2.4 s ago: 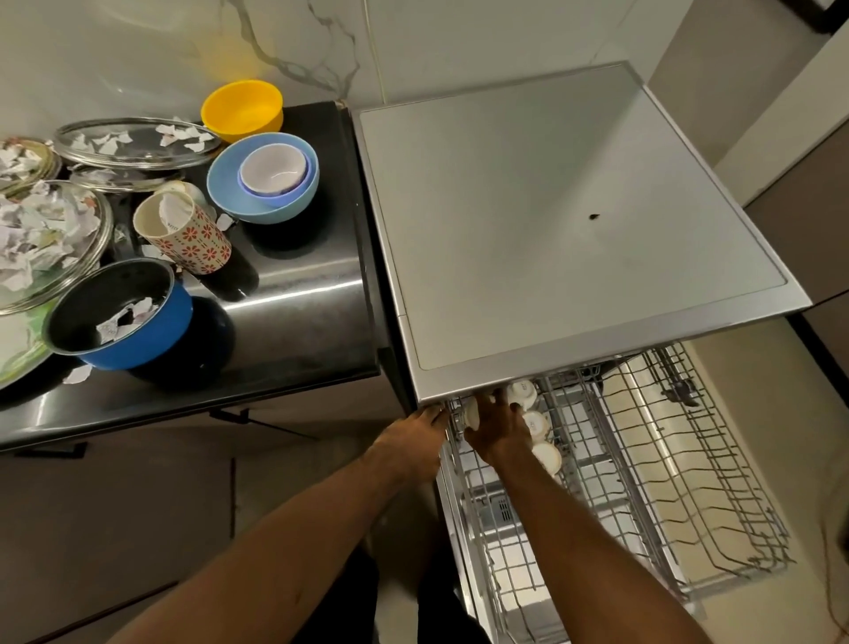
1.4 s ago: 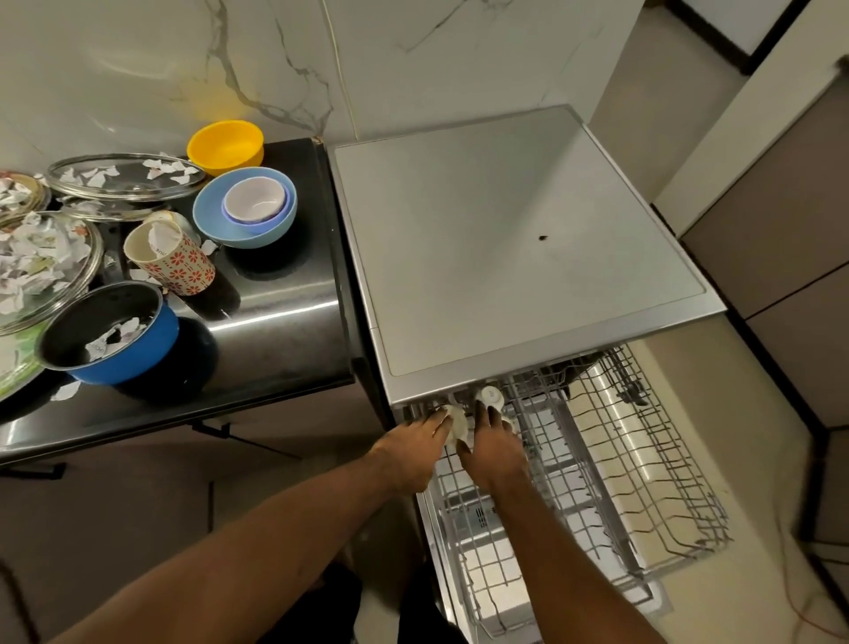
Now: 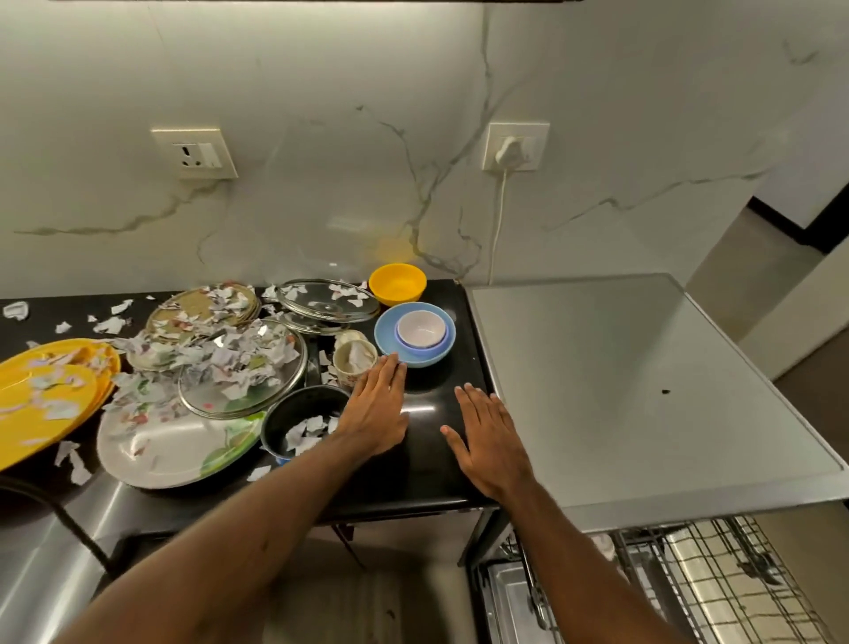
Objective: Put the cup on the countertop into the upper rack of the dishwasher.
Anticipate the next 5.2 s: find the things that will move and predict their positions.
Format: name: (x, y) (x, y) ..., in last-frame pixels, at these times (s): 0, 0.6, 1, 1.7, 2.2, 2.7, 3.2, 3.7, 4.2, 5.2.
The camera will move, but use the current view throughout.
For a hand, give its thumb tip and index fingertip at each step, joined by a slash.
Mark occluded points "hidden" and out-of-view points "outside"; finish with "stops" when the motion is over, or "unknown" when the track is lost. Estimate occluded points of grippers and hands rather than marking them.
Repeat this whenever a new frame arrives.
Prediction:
red floral mug: (354, 361) (363, 368) (365, 366) (373, 351) (360, 346) (349, 342) (341, 325) (389, 330) (566, 424) (652, 615)
crumpled white paper: (358, 357) (361, 360) (363, 363) hidden hidden hidden (383, 371) (397, 379) stops
left hand: (408, 411)/(400, 357) (366, 380)/(338, 339) (373, 385)/(351, 348) (370, 381)/(364, 324) unknown
right hand: (447, 427)/(462, 387) (395, 416)/(408, 378) (381, 395)/(389, 361) (307, 362)/(347, 332) unknown

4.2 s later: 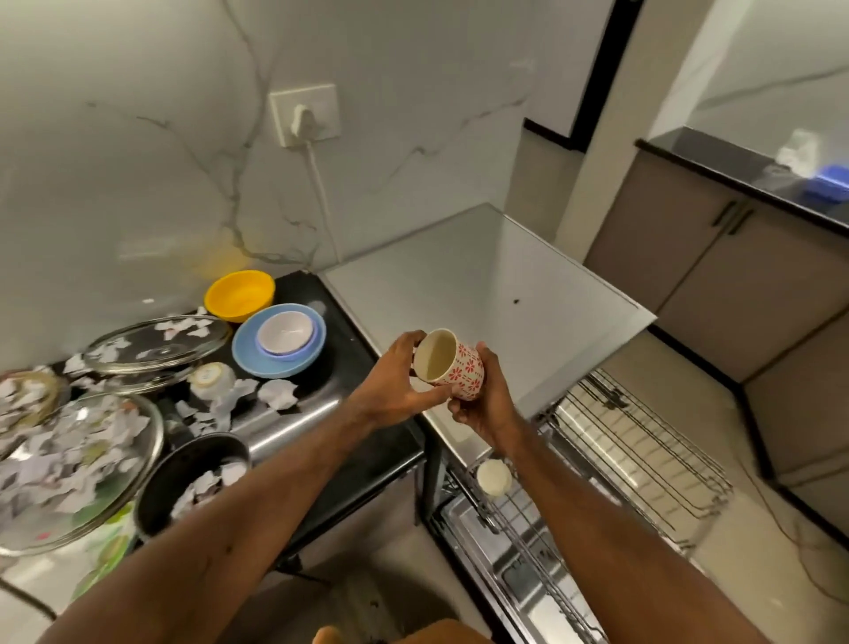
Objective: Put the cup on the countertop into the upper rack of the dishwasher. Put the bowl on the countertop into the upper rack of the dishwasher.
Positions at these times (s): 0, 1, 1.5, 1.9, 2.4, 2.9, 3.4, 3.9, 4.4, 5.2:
red floral mug: (450, 364) (559, 476) (545, 494) (539, 494) (531, 496) (528, 509) stops
left hand: (454, 390)/(429, 339) (528, 476)/(537, 456) (538, 505)/(533, 501) (536, 502)/(535, 503) (540, 497)/(538, 499) (525, 505)/(520, 503) (547, 465)/(550, 435) (483, 399)/(483, 371) (335, 380)/(323, 373) (218, 402)/(226, 363)
right hand: (477, 344)/(439, 368) (557, 481)/(572, 443) (542, 519)/(549, 474) (534, 516)/(541, 482) (526, 509)/(528, 493) (545, 520)/(533, 497) (553, 443)/(555, 429) (501, 381)/(504, 371) (342, 434)/(339, 372) (341, 413)/(336, 393)

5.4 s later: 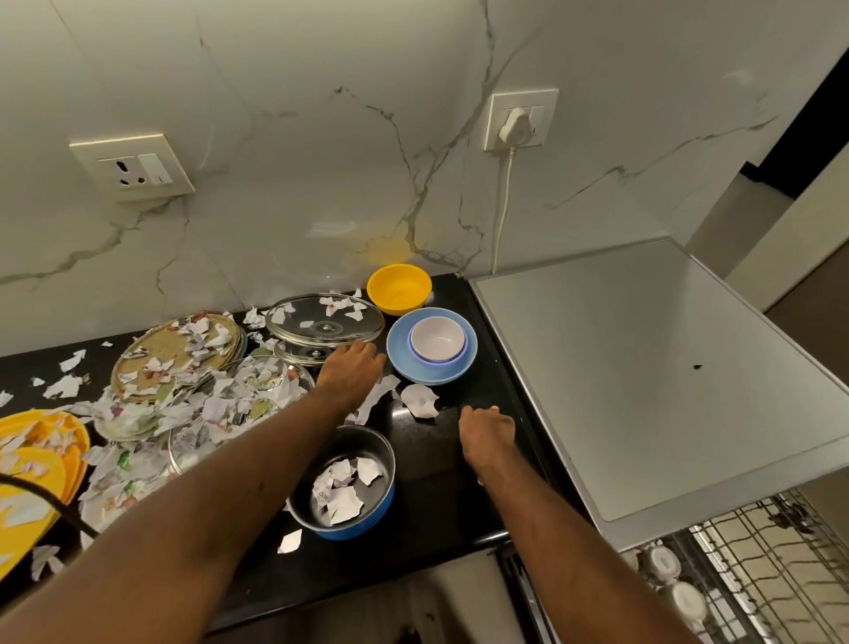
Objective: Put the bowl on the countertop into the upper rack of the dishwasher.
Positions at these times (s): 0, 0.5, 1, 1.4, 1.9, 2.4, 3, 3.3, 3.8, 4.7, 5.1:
small white teacup: hidden hidden (486, 390) (693, 468) (804, 584) (753, 632) (720, 640) (714, 643) outside stops
left hand: (359, 389)/(378, 355) (362, 396)/(374, 354) (490, 415)/(491, 363) (698, 509)/(703, 451) (771, 580)/(767, 546) (708, 588)/(703, 566) (693, 602)/(685, 579) (696, 611)/(688, 587) (698, 617)/(691, 593) (725, 610)/(727, 585) (769, 550)/(772, 530)
right hand: (477, 445)/(475, 416) (477, 446)/(476, 416) (487, 443)/(517, 389) (670, 492)/(713, 458) (776, 602)/(828, 576) outside/(770, 622) outside/(749, 638) outside/(745, 634) outside/(738, 642) outside/(760, 639) (791, 560)/(802, 562)

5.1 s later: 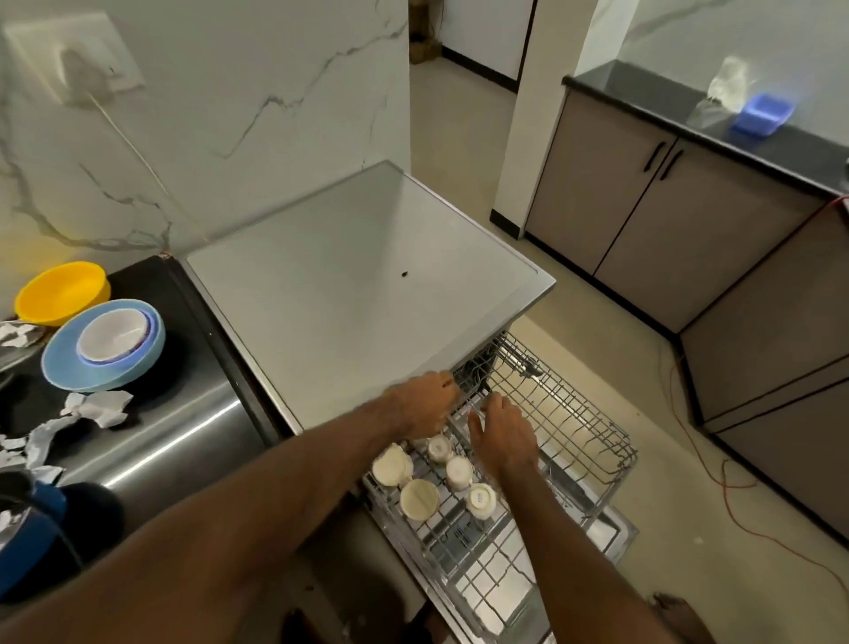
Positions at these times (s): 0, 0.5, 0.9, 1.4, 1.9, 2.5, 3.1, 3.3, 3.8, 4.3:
small white patterned bowl: (111, 333) (111, 333) (111, 333) (111, 333) (114, 337) (126, 316) (181, 364) (246, 361) (432, 369) (508, 407)
left hand: (444, 407)/(451, 390) (314, 353)/(316, 328) (126, 371)/(131, 360) (76, 386)/(93, 353) (85, 365)/(102, 354) (73, 323)/(87, 316) (161, 322)/(184, 354) (241, 334)/(227, 365) (413, 364)/(409, 354) (480, 411)/(480, 395)
right hand: (467, 408)/(481, 405) (328, 364)/(342, 351) (188, 411)/(201, 374) (166, 438)/(171, 382) (169, 440)/(174, 382) (118, 385)/(175, 340) (145, 397)/(182, 332) (209, 393)/(251, 328) (415, 394)/(470, 351) (495, 430)/(533, 387)

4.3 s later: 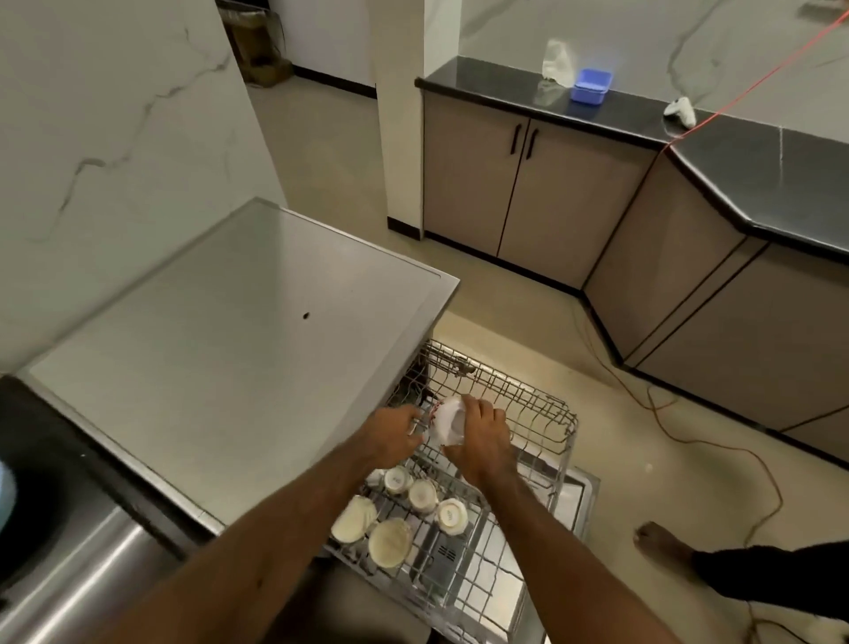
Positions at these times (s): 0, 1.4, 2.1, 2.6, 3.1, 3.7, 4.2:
small white patterned bowl: (448, 421) (415, 393) (419, 385) (420, 390) stops
left hand: (421, 437)/(418, 418) (417, 412)/(407, 383) (434, 416)/(426, 372) (424, 416)/(427, 355) (238, 462)/(228, 395) outside outside
right hand: (441, 450)/(466, 393) (415, 411)/(425, 369) (426, 407)/(435, 361) (419, 401)/(443, 349) (234, 444)/(245, 387) (74, 609)/(65, 531) (114, 606)/(87, 533)

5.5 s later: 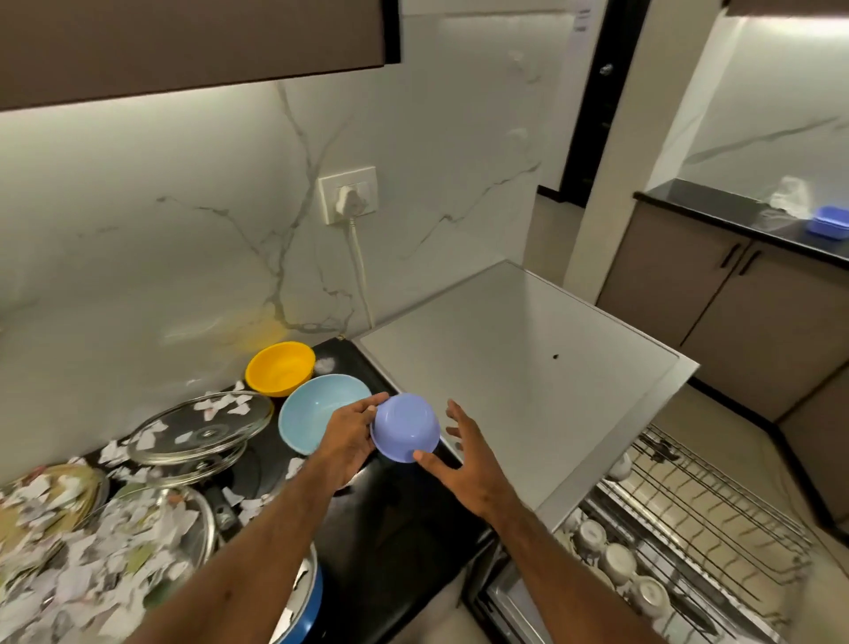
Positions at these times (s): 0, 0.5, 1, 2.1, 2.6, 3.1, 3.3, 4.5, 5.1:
small lavender bowl: (405, 428) (562, 430) (693, 471) (657, 481) (662, 488) (655, 491) stops
light blue bowl: (322, 412) (322, 412) (322, 412) (322, 412) (322, 412) (322, 412) (322, 412) (322, 412) (374, 391)
left hand: (380, 409)/(392, 403) (549, 404)/(553, 400) (700, 463)/(678, 447) (669, 494)/(655, 492) (661, 493)/(653, 486) (692, 473)/(686, 444) (690, 467)/(697, 421) (371, 479)/(362, 448) (364, 412)/(378, 393)
right hand: (420, 455)/(451, 406) (570, 450)/(594, 409) (697, 480)/(724, 453) unknown

